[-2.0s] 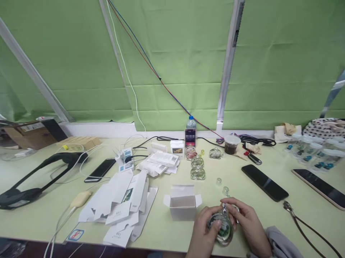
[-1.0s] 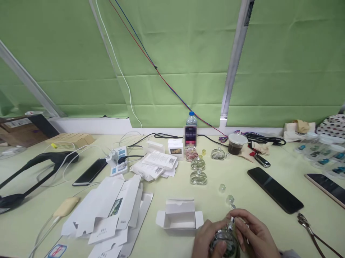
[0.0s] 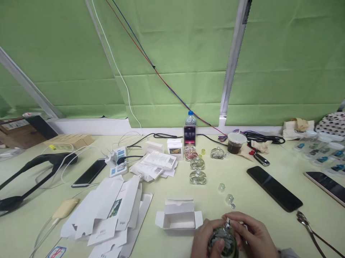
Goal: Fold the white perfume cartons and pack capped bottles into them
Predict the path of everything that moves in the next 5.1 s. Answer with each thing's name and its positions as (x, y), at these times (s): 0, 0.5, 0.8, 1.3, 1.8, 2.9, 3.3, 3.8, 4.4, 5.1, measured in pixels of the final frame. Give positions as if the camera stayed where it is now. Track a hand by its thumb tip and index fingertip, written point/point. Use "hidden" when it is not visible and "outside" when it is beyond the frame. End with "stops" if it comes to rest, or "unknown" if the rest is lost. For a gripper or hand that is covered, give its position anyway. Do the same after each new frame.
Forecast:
left hand: (225, 242)/(225, 224) (224, 241)/(225, 224) (225, 243)/(225, 225) (224, 244)/(224, 226) (224, 245)/(226, 228) (227, 249)/(228, 222) (226, 248)/(228, 224) (226, 246)/(228, 225) (227, 248)/(228, 225) (227, 249)/(229, 226)
right hand: (229, 221)/(225, 218) (229, 221)/(224, 217) (230, 223)/(226, 219) (229, 221)/(225, 222) (229, 223)/(228, 226) (237, 223)/(230, 219) (233, 229)/(229, 228) (234, 228)/(226, 224) (236, 227)/(230, 222) (234, 229)/(227, 224)

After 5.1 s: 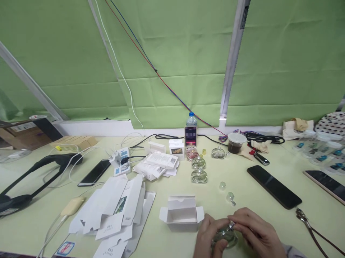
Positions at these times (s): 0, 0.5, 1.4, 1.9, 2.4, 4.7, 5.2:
round glass perfume bottle: (225, 237) (224, 236) (226, 238) (226, 238) (226, 237) (229, 242) (229, 243)
silver perfume cap: hidden hidden hidden (256, 231) (240, 228) (243, 234) (240, 231)
left hand: (228, 242)/(230, 222) (226, 242)/(228, 221) (228, 245)/(230, 222) (228, 242)/(229, 220) (230, 247)/(226, 219) (230, 253)/(223, 219) (231, 250)/(223, 218)
right hand: (234, 224)/(227, 219) (235, 228)/(226, 215) (237, 227)/(229, 216) (250, 209)/(239, 207) (245, 222)/(240, 210) unknown

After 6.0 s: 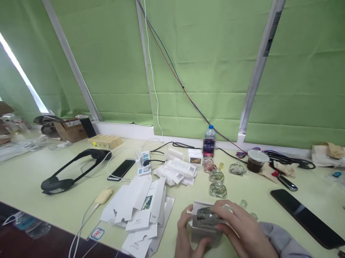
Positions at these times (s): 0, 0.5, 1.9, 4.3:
round glass perfume bottle: (208, 216) (203, 225) hidden hidden
white perfume carton with flower picture: (205, 231) (204, 230) (206, 222) (208, 226)
left hand: (203, 234)/(191, 214) (201, 231)/(199, 217) (198, 229)/(194, 214) (200, 211)/(198, 205)
right hand: (223, 222)/(212, 213) (218, 228)/(199, 217) (199, 234)/(202, 217) unknown

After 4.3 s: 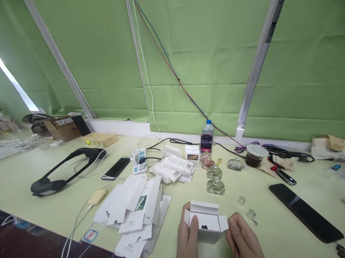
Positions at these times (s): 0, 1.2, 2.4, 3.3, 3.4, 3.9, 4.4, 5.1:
white perfume carton with flower picture: (205, 226) (204, 225) (203, 226) (202, 226) (202, 226) (204, 227) (204, 227) (217, 232)
left hand: (196, 212)/(195, 205) (196, 213)/(200, 208) (193, 224)/(194, 204) (203, 223)/(191, 198) (202, 224)/(191, 198) (192, 217)/(190, 199) (194, 214)/(197, 202) (207, 241)/(205, 215)

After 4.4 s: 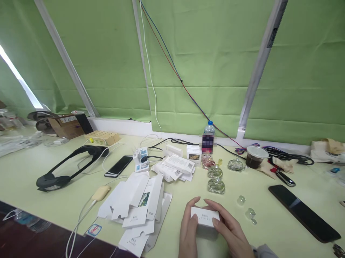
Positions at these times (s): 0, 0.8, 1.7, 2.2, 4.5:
white perfume carton with flower picture: (205, 222) (217, 227) (222, 228) (223, 232) (233, 195)
left hand: (196, 211)/(199, 200) (208, 236)/(206, 212) (210, 234)/(217, 206) (221, 219)/(214, 200) (202, 199)/(195, 172)
right hand: (214, 217)/(206, 203) (215, 235)/(213, 209) (228, 232)/(227, 214) (236, 216)/(229, 206) (247, 184)/(239, 178)

